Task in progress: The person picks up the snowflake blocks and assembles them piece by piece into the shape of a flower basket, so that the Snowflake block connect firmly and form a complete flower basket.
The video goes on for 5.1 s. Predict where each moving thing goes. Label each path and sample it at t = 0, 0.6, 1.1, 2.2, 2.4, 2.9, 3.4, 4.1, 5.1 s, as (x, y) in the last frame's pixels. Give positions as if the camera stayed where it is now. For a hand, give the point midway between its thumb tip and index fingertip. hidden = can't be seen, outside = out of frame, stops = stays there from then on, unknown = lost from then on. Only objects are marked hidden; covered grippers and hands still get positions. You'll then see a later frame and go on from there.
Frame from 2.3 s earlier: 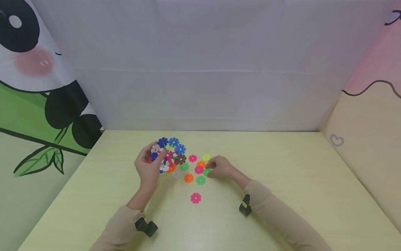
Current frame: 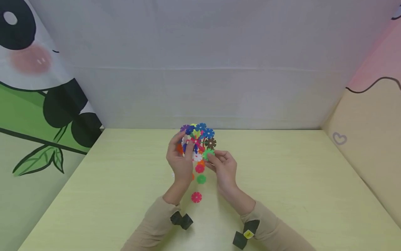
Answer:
multicolored snowflake block basket: (197, 142) (199, 143) (203, 144) (200, 157) stops
green snowflake block: (209, 154) (213, 150) (217, 149) (213, 152) (214, 152) (216, 156) (214, 156) (214, 153) (214, 151)
left hand: (183, 136) (186, 138) (191, 140) (195, 146) (194, 145) (190, 144) (190, 145) (192, 146) (189, 143)
right hand: (205, 152) (208, 149) (213, 147) (209, 152) (210, 150) (211, 153) (210, 154) (211, 152) (210, 150)

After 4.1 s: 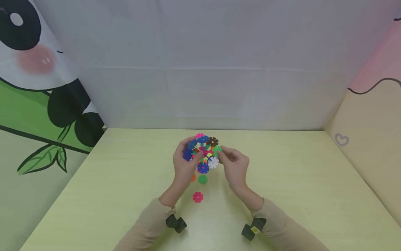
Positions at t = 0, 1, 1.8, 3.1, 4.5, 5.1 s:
multicolored snowflake block basket: (202, 153) (202, 152) (201, 157) (207, 150) (237, 159) (263, 162)
green snowflake block: (217, 151) (216, 149) (216, 155) (222, 148) (249, 154) (274, 158)
left hand: (194, 144) (192, 141) (190, 145) (197, 140) (226, 155) (250, 157)
right hand: (214, 149) (212, 148) (213, 152) (217, 146) (240, 154) (265, 158)

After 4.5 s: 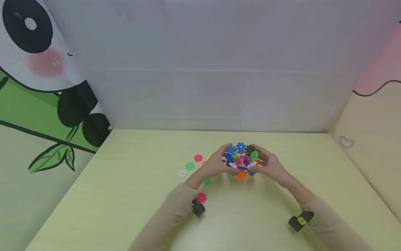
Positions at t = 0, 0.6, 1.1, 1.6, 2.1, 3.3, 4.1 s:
multicolored snowflake block basket: (241, 160) (268, 164) (272, 163) (271, 161) stops
green snowflake block: (254, 155) (279, 160) (283, 158) (283, 155) stops
white snowflake block: (182, 174) (182, 174) (182, 174) (182, 174) (183, 174) (199, 168) (205, 166)
green snowflake block: (207, 181) (207, 181) (207, 181) (207, 181) (207, 181) (213, 164) (212, 160)
left hand: (230, 156) (255, 158) (257, 157) (204, 159) (180, 176) (194, 169) (201, 165)
right hand: (245, 155) (271, 160) (276, 159) (261, 150) (230, 166) (208, 163) (209, 158)

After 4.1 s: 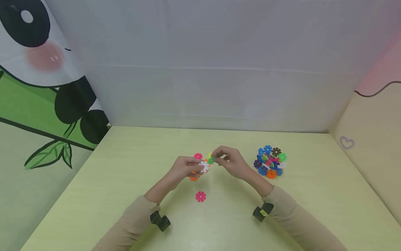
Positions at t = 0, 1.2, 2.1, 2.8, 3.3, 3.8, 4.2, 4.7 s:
white snowflake block: (204, 167) (205, 168) (186, 170) (196, 172) (197, 172) (202, 166) (200, 174) (187, 183)
green snowflake block: (211, 161) (210, 163) (190, 163) (201, 165) (202, 166) (207, 160) (199, 167) (189, 175)
pink snowflake block: hidden hidden (204, 167) (207, 158) (209, 161) (212, 152) (206, 161) (192, 168)
left hand: (199, 166) (200, 167) (181, 169) (190, 170) (194, 170) (198, 165) (195, 161) (186, 167)
right hand: (207, 159) (206, 161) (197, 167) (202, 155) (202, 158) (205, 151) (202, 158) (201, 160)

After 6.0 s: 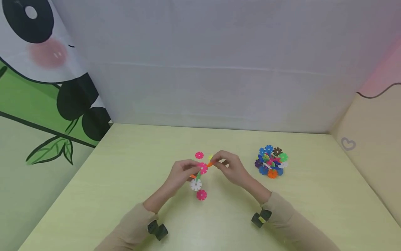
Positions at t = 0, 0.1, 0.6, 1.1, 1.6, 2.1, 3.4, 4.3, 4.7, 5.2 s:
white snowflake block: (196, 185) (197, 185) (198, 186) (191, 183) (188, 185) (192, 183) (195, 185) (192, 189) (181, 190) (173, 189)
green snowflake block: (199, 176) (199, 176) (200, 177) (193, 176) (190, 176) (193, 174) (197, 178) (193, 182) (181, 183) (173, 181)
pink snowflake block: (202, 168) (202, 168) (204, 169) (195, 167) (192, 169) (195, 166) (201, 171) (197, 175) (182, 175) (174, 173)
orange snowflake block: (211, 164) (210, 164) (210, 166) (202, 163) (199, 164) (202, 162) (208, 167) (204, 170) (188, 169) (179, 166)
yellow snowflake block: (211, 157) (211, 157) (211, 157) (211, 157) (212, 159) (215, 158) (214, 164) (209, 166) (194, 165) (185, 162)
left hand: (196, 167) (196, 167) (197, 167) (189, 166) (185, 168) (189, 166) (195, 169) (200, 164) (187, 163) (177, 160)
right hand: (206, 163) (206, 163) (206, 166) (207, 153) (206, 159) (209, 156) (209, 162) (204, 164) (198, 174) (196, 194)

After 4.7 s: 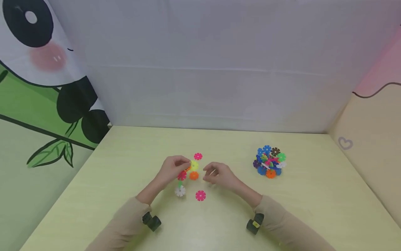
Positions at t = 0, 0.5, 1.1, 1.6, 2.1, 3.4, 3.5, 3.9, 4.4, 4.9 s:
white snowflake block: (180, 191) (173, 190) (196, 197) (197, 199) (198, 199) (179, 196) (181, 195) (191, 196) (194, 195) (198, 197)
green snowflake block: (180, 183) (173, 182) (194, 189) (194, 190) (195, 190) (176, 189) (178, 188) (188, 189) (192, 188) (196, 190)
pink snowflake block: (182, 176) (173, 174) (192, 179) (192, 180) (194, 180) (174, 180) (176, 179) (186, 180) (191, 179) (195, 182)
orange snowflake block: (188, 169) (179, 167) (197, 171) (197, 172) (198, 172) (177, 171) (180, 171) (190, 172) (195, 172) (198, 174)
yellow snowflake block: (194, 166) (185, 163) (202, 165) (202, 166) (203, 166) (181, 166) (183, 166) (193, 165) (199, 166) (203, 168)
pink snowflake block: (200, 195) (202, 195) (212, 163) (212, 163) (212, 163) (188, 163) (190, 162) (201, 161) (206, 164) (210, 167)
pink snowflake block: (198, 156) (198, 156) (198, 156) (198, 156) (198, 156) (202, 159) (203, 161) (215, 159) (215, 165) (218, 167)
left hand: (187, 164) (177, 161) (194, 164) (195, 165) (196, 165) (174, 164) (176, 164) (187, 163) (193, 164) (197, 167)
right hand: (197, 175) (196, 194) (208, 163) (208, 163) (208, 164) (197, 159) (199, 160) (211, 156) (211, 162) (214, 165)

